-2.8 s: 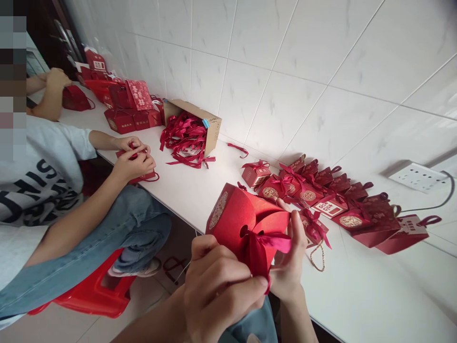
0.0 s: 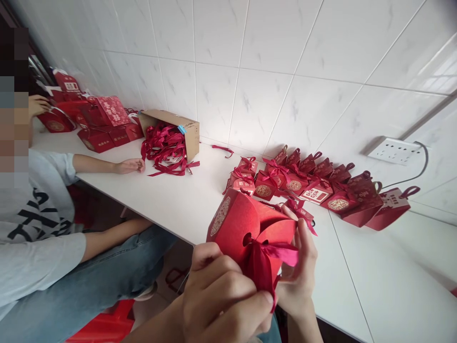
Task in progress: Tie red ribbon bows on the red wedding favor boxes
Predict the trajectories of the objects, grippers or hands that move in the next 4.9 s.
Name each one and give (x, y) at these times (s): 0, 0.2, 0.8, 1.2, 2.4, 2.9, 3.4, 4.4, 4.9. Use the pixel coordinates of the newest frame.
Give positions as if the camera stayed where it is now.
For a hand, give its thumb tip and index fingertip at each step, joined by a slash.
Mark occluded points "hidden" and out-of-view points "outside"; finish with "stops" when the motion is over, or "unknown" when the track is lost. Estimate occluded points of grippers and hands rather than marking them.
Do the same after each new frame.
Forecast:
large red hexagonal favor box with gold emblem and bow: (250, 233) (251, 237) (249, 237) (251, 238) (393, 284) (407, 293) (421, 302) (299, 249) (246, 254)
left hand: (251, 281)/(270, 298) (251, 287)/(269, 304) (249, 288)/(267, 306) (250, 289)/(268, 307) outside/(381, 290) outside outside (271, 269)/(277, 262) (225, 233)/(227, 240)
right hand: (251, 263)/(304, 222) (252, 266)/(306, 224) (254, 266)/(306, 223) (255, 265)/(306, 224) (435, 319)/(362, 281) unknown

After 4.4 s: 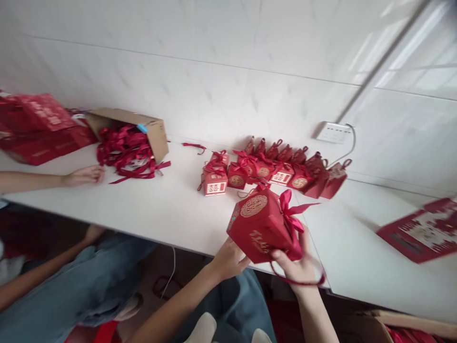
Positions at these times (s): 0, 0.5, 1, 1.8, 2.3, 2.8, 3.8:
large red hexagonal favor box with gold emblem and bow: (263, 225) (215, 240) (224, 238) (289, 249) (305, 248) (309, 248) outside
left hand: (246, 251)/(251, 243) (198, 227)/(202, 234) (204, 230)/(203, 230) (297, 284)/(298, 283) (311, 281)/(318, 282) (315, 282)/(324, 283) (318, 269)/(321, 265)
right hand: (275, 246)/(286, 217) (219, 263)/(227, 223) (227, 264)/(237, 222) (284, 270)/(316, 237) (298, 270)/(333, 239) (302, 270)/(336, 239) outside

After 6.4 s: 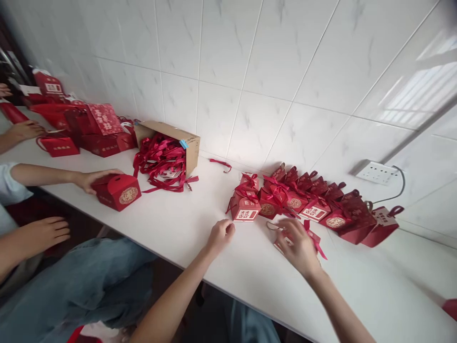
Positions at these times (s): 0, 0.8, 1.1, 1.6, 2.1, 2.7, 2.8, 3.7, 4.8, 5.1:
small red favor box with ribbon and red cord handle: (245, 205) (240, 243) (238, 244) (241, 260) (248, 256) (251, 258) (254, 258) (255, 272) (269, 252) (271, 253)
left hand: (232, 226)/(231, 235) (203, 218)/(208, 223) (214, 225)/(219, 223) (228, 256)/(221, 250) (227, 250)/(217, 261) (190, 233)/(182, 247) (168, 230)/(166, 236) (254, 260)/(256, 264) (267, 239)/(268, 241) (265, 234)/(266, 240)
right hand: (266, 226)/(266, 221) (255, 263)/(251, 229) (265, 264)/(266, 247) (278, 270)/(273, 270) (282, 266)/(284, 284) (319, 269)/(328, 292) (350, 267)/(352, 283) (263, 259)/(260, 265) (275, 243)/(276, 243) (278, 241)/(277, 240)

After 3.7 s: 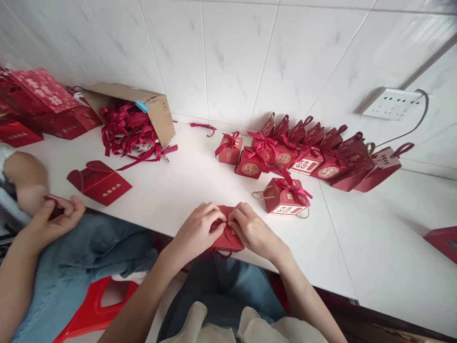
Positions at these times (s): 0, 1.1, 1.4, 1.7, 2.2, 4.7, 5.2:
small red favor box with ribbon and red cord handle: (226, 232) (247, 211) (249, 211) (249, 211) (250, 213) (241, 206) (241, 213)
left hand: (222, 222)/(224, 225) (240, 200)/(241, 202) (238, 196)/(240, 202) (239, 199)/(242, 201) (241, 204)/(242, 205) (238, 203)/(240, 205) (236, 200)/(237, 205)
right hand: (231, 220)/(230, 226) (250, 203)/(249, 203) (251, 201)/(251, 200) (253, 197)/(252, 199) (253, 203)/(254, 205) (227, 258)/(217, 261) (246, 204)/(240, 208)

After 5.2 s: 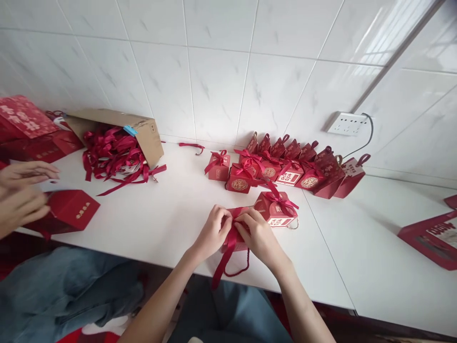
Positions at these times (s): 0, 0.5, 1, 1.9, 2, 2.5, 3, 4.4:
small red favor box with ribbon and red cord handle: (235, 232) (241, 233) (239, 231) (234, 233) (230, 236) (228, 230) (232, 232) (230, 241)
left hand: (229, 218)/(231, 223) (234, 223)/(234, 226) (200, 193)/(200, 198) (195, 185)/(198, 192) (194, 182)/(198, 189) (188, 173)/(192, 183) (190, 167)/(189, 179) (248, 172)/(247, 181)
right hand: (239, 221)/(234, 225) (247, 223)/(250, 228) (267, 215)/(266, 223) (287, 192)/(280, 191) (284, 188)/(279, 185) (250, 235)/(250, 227) (274, 223)/(282, 237) (251, 179)/(256, 184)

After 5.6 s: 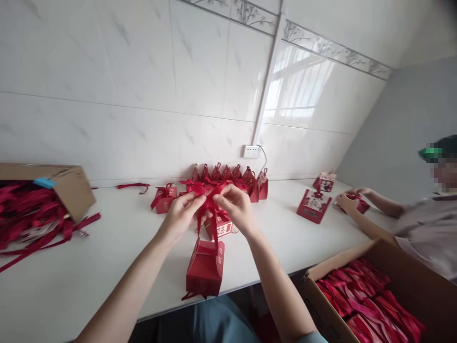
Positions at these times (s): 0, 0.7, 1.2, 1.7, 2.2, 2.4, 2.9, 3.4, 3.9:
small red favor box with ribbon and red cord handle: (206, 268) (213, 248) (211, 243) (209, 243) (208, 250) (211, 251) (211, 256) stops
left hand: (211, 197)/(210, 199) (221, 206)/(226, 210) (221, 207)/(226, 210) (214, 208)/(218, 211) (174, 222)/(175, 222) (167, 229)/(168, 230) (166, 242)/(166, 245) (199, 243)/(189, 257) (194, 250)/(184, 264)
right hand: (215, 196)/(221, 199) (221, 216)/(226, 210) (221, 215)/(222, 212) (223, 207)/(225, 209) (250, 227)/(259, 225) (259, 240)/(269, 238) (268, 255)/(278, 254) (232, 242)/(229, 254) (225, 247)/(230, 258)

